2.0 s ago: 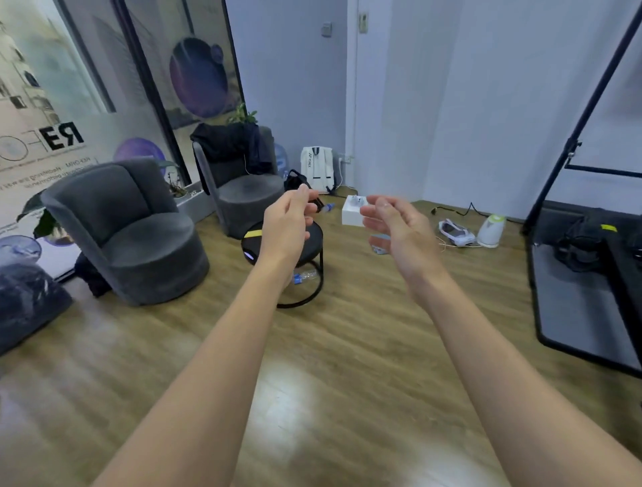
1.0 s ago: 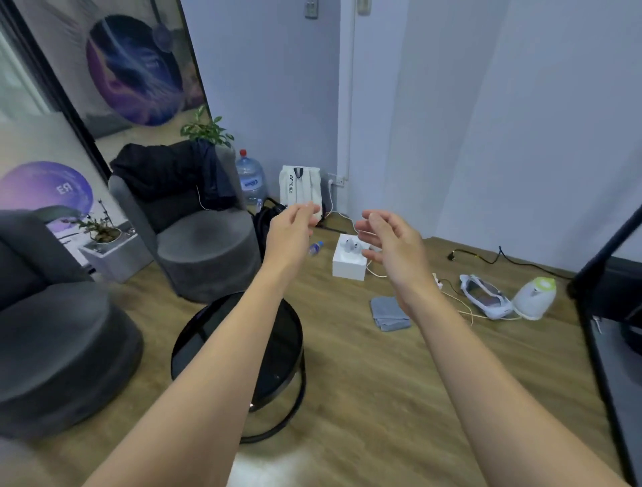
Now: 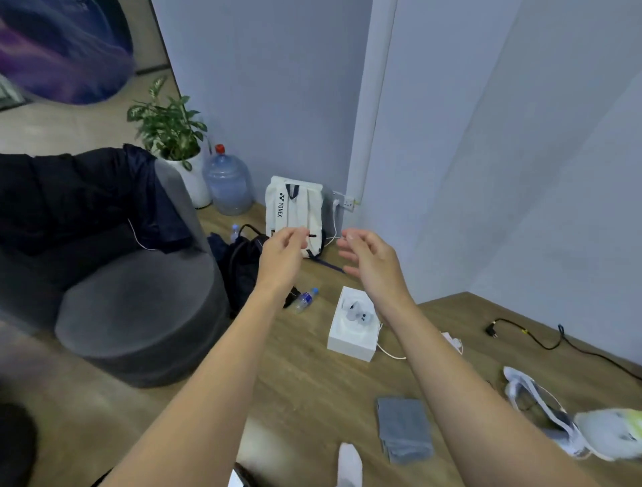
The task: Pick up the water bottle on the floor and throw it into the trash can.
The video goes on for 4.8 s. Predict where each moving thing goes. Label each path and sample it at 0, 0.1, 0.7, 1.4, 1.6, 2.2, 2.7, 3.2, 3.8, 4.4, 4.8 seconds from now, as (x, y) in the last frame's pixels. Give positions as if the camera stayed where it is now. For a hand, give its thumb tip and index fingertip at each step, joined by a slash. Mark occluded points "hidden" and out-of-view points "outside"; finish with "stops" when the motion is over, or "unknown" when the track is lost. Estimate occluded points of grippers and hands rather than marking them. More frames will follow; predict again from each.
small clear bottle with dark blue label: (306, 299) (306, 299) (306, 299) (307, 297) (309, 298) (289, 255) (233, 151) outside hidden hidden hidden
left hand: (306, 228)/(315, 233) (307, 216)/(314, 219) (291, 233)/(294, 233) (307, 300)/(300, 297) (306, 304)/(301, 300) (271, 251)/(273, 247) (206, 146)/(214, 158) outside unknown
right hand: (348, 235)/(339, 233) (342, 218)/(335, 215) (307, 234)/(304, 235) (311, 295)/(309, 297) (308, 297)/(308, 300) (300, 240)/(301, 248) (243, 128)/(241, 137) outside unknown

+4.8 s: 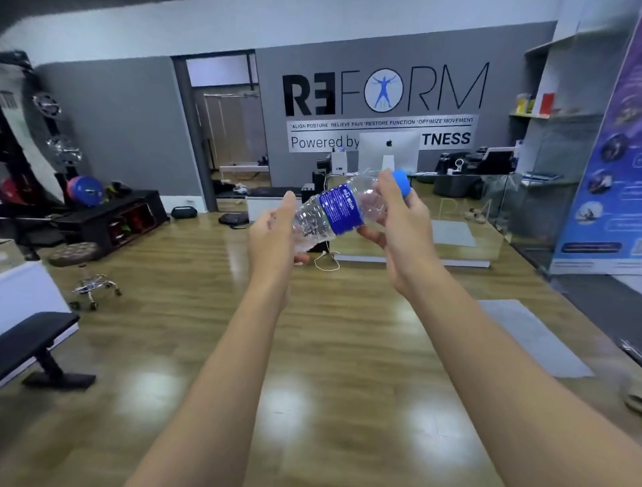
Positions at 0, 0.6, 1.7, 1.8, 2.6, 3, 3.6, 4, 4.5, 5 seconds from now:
small clear bottle with dark blue label: (342, 209) (267, 162) (250, 155) (249, 156) (263, 163) (270, 180) (289, 222) (288, 223) (271, 179) hidden
left hand: (290, 193)/(301, 213) (240, 153)/(242, 162) (237, 153)/(240, 154) (238, 155)/(240, 157) (258, 166)/(259, 167) (270, 184)/(271, 184) (284, 214)/(286, 215) (283, 213)/(285, 214) (288, 167)/(291, 168) (271, 134)/(272, 134)
right hand: (381, 173)/(368, 183) (282, 144)/(280, 149) (256, 145)/(256, 148) (254, 147)/(255, 150) (266, 157)/(267, 159) (272, 182)/(275, 181) (289, 221)/(292, 224) (290, 222)/(292, 225) (288, 168)/(291, 170) (263, 133)/(269, 134)

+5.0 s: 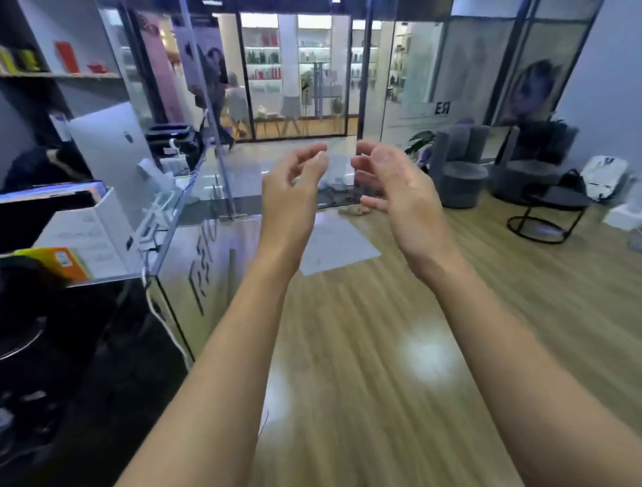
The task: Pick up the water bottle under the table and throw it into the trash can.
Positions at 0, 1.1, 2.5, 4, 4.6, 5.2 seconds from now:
left hand: (322, 155)/(330, 146) outside outside (600, 196)/(600, 197) (569, 232)/(560, 231) (563, 233)/(555, 232)
right hand: (375, 152)/(354, 147) outside outside (605, 193)/(602, 193) (565, 233)/(562, 232) (553, 234)/(553, 228)

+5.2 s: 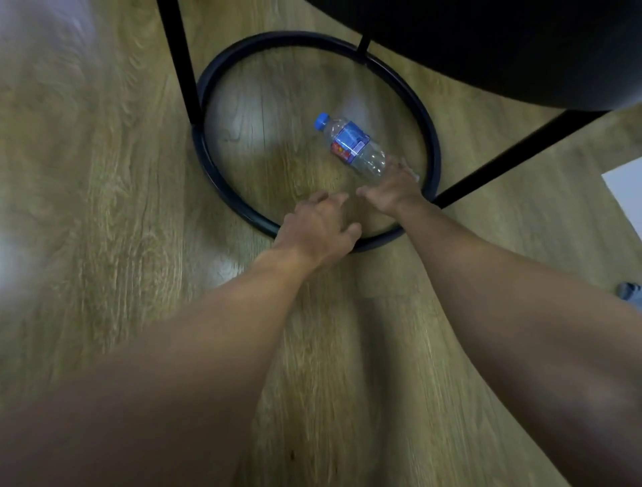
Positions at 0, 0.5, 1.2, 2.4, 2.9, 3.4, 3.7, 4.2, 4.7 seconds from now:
larger clear bottle with light blue and red label: (361, 153) (349, 173) hidden hidden hidden hidden hidden hidden hidden
left hand: (356, 222)/(344, 191) (321, 204)/(307, 184) unknown
right hand: (357, 187)/(391, 154) (345, 199)/(383, 165) unknown

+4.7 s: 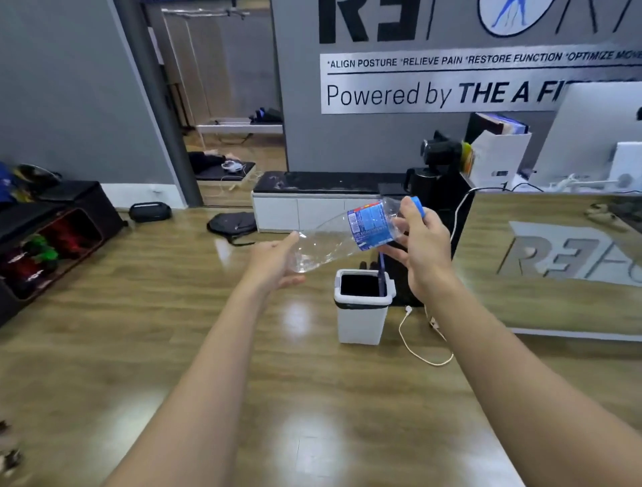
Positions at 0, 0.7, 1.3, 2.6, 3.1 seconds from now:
larger clear bottle with light blue and red label: (353, 233) (360, 209) (358, 266) hidden hidden
purple trash can lid: (381, 273) (381, 273) (381, 273) (362, 279) (362, 276)
left hand: (298, 232)/(300, 245) (340, 217)/(338, 219) (347, 265)/(351, 267) (324, 280)/(337, 277) (321, 288)/(338, 278)
right hand: (405, 200)/(397, 209) (374, 189)/(377, 196) (366, 261)/(368, 262) (340, 285)/(345, 281) (340, 283)/(345, 279)

